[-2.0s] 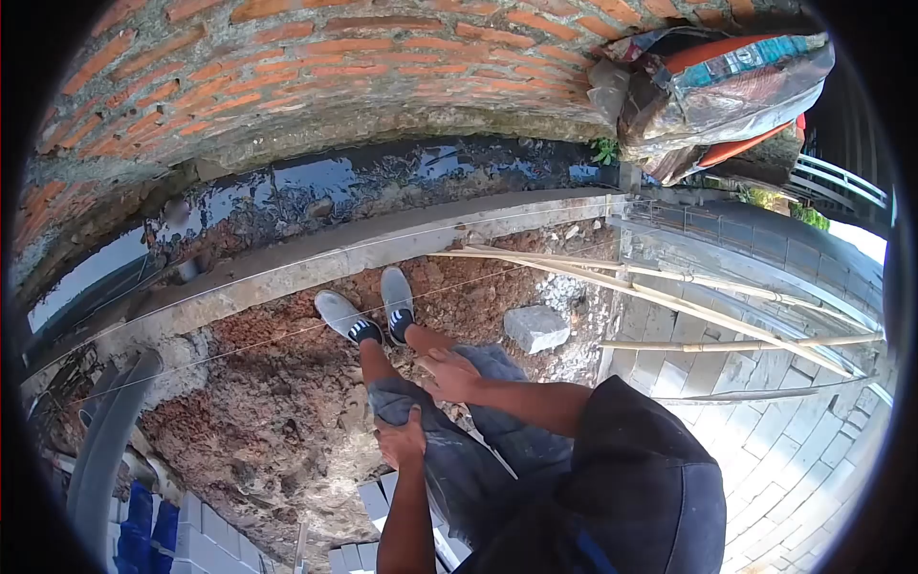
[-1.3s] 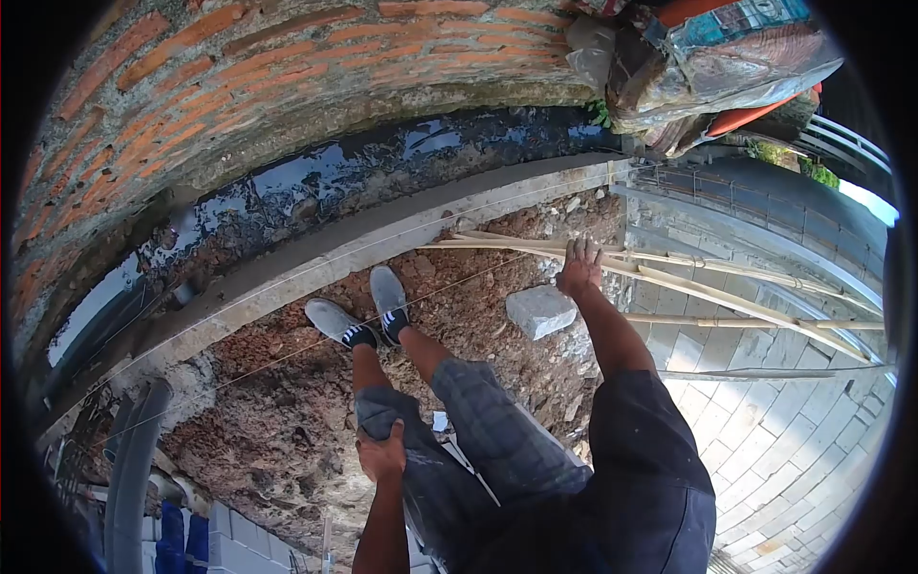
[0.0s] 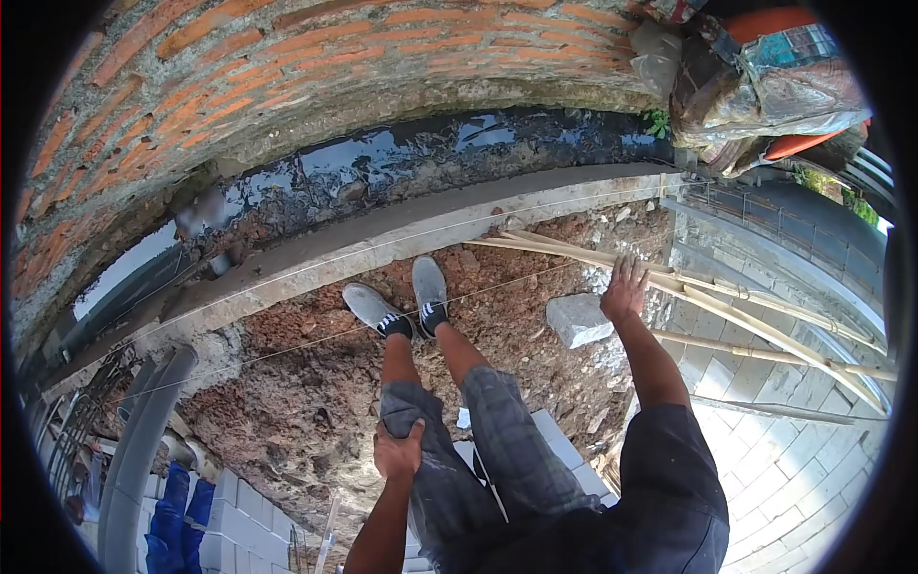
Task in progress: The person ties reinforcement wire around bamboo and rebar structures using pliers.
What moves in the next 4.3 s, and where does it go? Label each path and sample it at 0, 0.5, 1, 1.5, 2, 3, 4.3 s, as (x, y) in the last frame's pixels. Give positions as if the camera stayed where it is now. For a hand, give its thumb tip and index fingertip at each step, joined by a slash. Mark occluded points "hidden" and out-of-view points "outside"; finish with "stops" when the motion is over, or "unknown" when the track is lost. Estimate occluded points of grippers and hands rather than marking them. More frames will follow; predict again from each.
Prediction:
left hand: (421, 425)/(378, 424) (411, 430)/(370, 421) (455, 361)/(446, 337) (494, 240)/(500, 230) (494, 238)/(497, 234) (482, 248)/(490, 239) (499, 278)/(499, 256)
right hand: (613, 291)/(623, 256) (610, 287)/(622, 253) (526, 340)/(532, 326) (520, 265)/(521, 257) (511, 250)/(510, 244) (593, 231)/(605, 227) (498, 266)/(503, 257)

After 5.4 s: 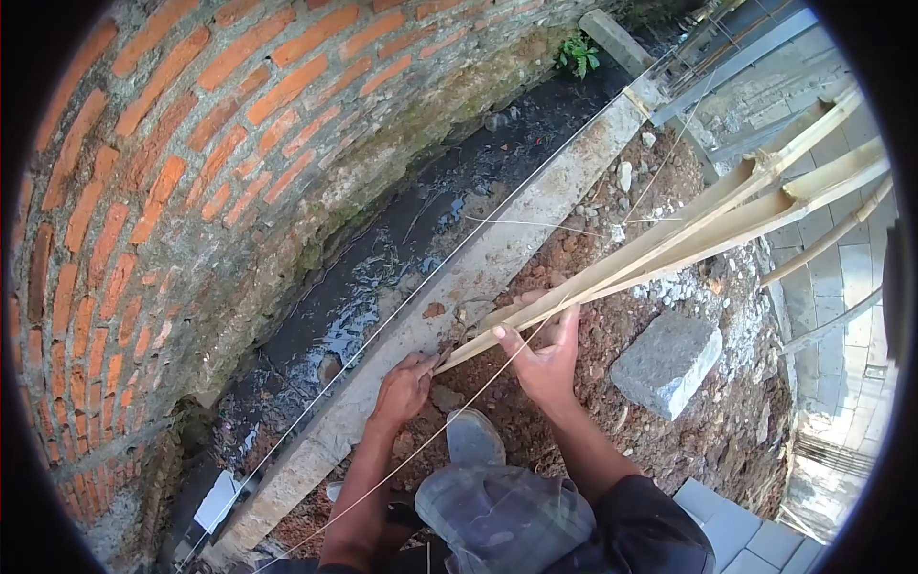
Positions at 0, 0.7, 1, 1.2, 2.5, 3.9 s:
left hand: (428, 376)/(440, 356) (429, 376)/(440, 361) (431, 379)/(438, 366) (428, 379)/(433, 362) (443, 357)/(444, 356) (449, 351)/(446, 347)
right hand: (503, 331)/(544, 291) (507, 327)/(543, 293) (506, 330)/(544, 290) (506, 327)/(545, 287) (507, 326)/(540, 293) (372, 322)/(378, 289)

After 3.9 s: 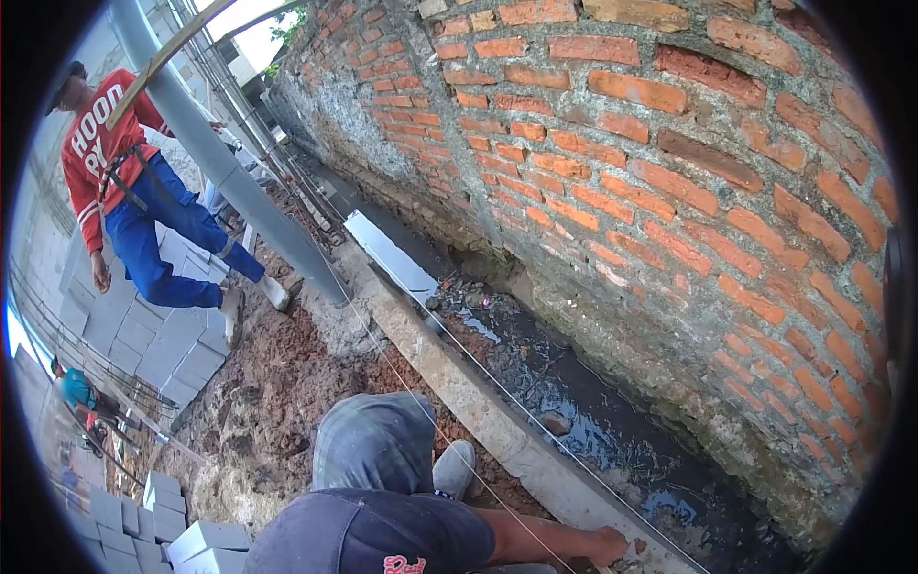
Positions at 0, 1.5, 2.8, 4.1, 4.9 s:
right hand: (659, 519)/(679, 516) outside outside outside outside

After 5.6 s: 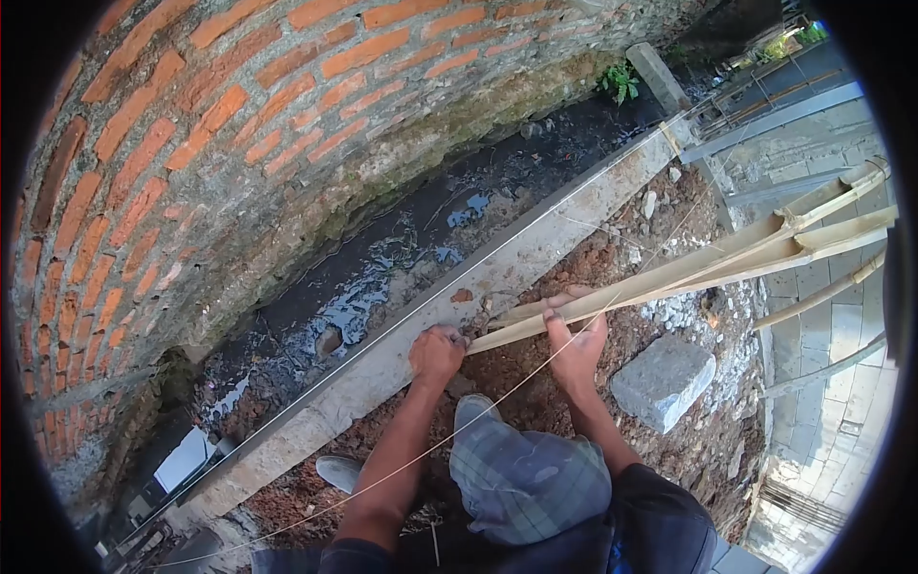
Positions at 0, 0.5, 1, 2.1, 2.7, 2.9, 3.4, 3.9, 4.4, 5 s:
small dark hand tool (pliers): (458, 340) (443, 344) (434, 356) (433, 355) (437, 354) (436, 354) (435, 354) (440, 353) (454, 339) hidden
left hand: (464, 342)/(457, 341) (457, 342)/(451, 339) (447, 354)/(440, 344) (444, 354)/(438, 345) (448, 353)/(442, 344) (448, 353)/(441, 343) (449, 352)/(441, 343) (454, 350)/(450, 345) (462, 344)/(457, 341) (459, 336)/(452, 333)
right hand: (549, 312)/(571, 289) (543, 315)/(580, 282) (534, 323)/(572, 288) (527, 325)/(564, 293) (520, 326)/(555, 292) (520, 326)/(554, 292) (518, 327)/(553, 292) (519, 324)/(548, 293) (521, 325)/(539, 302) (523, 323)/(538, 302)

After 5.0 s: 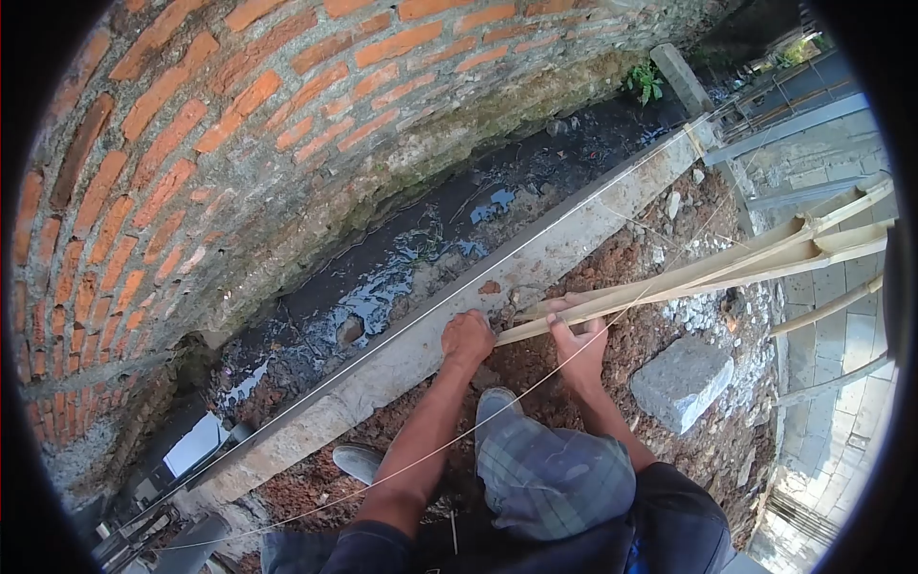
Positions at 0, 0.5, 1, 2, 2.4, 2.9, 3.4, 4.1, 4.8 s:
small dark hand tool (pliers): hidden hidden (482, 331) (461, 340) (471, 337) hidden hidden hidden hidden
left hand: (485, 328)/(478, 325) (489, 333)/(483, 331) (491, 336)/(483, 335) (475, 336)/(471, 330) (477, 340)/(473, 335) (457, 379)/(438, 356) outside unknown
right hand: (552, 315)/(567, 295) (553, 319)/(567, 297) (551, 315)/(570, 295) (546, 316)/(573, 291) (476, 319)/(486, 285) (465, 388)/(465, 366) (466, 506)/(465, 457) unknown

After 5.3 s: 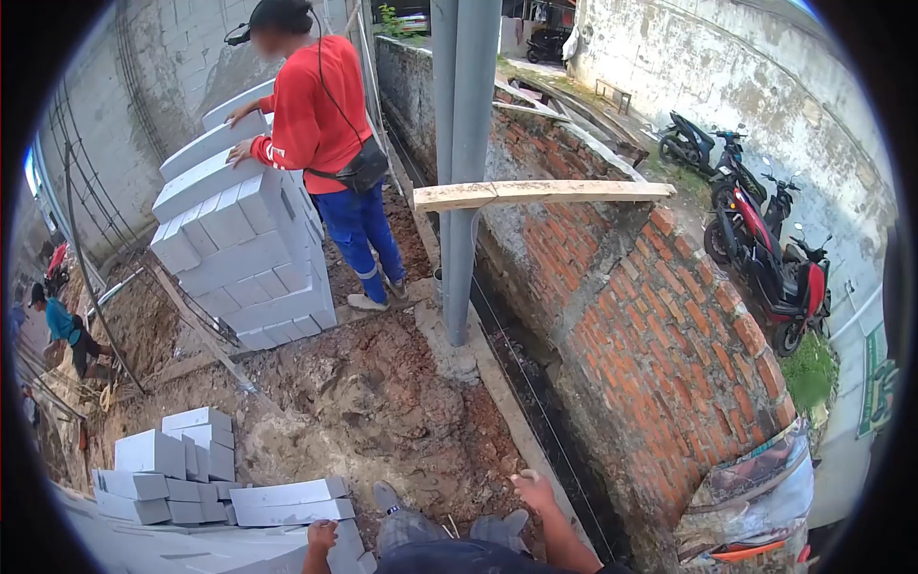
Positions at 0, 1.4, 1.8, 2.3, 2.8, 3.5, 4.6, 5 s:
left hand: (334, 522)/(331, 523) (396, 558)/(378, 550) (370, 551)/(365, 555) (228, 427)/(229, 431) (229, 463)/(231, 472) (199, 465)/(207, 474) (129, 406)/(136, 414) (116, 413)/(121, 420)
right hand: (513, 479)/(520, 475) (583, 502)/(587, 504) (516, 469)/(516, 473) (350, 404)/(362, 403) (345, 395)/(353, 396) (177, 345)/(185, 341) (144, 318)/(148, 318) (151, 338)/(154, 335)

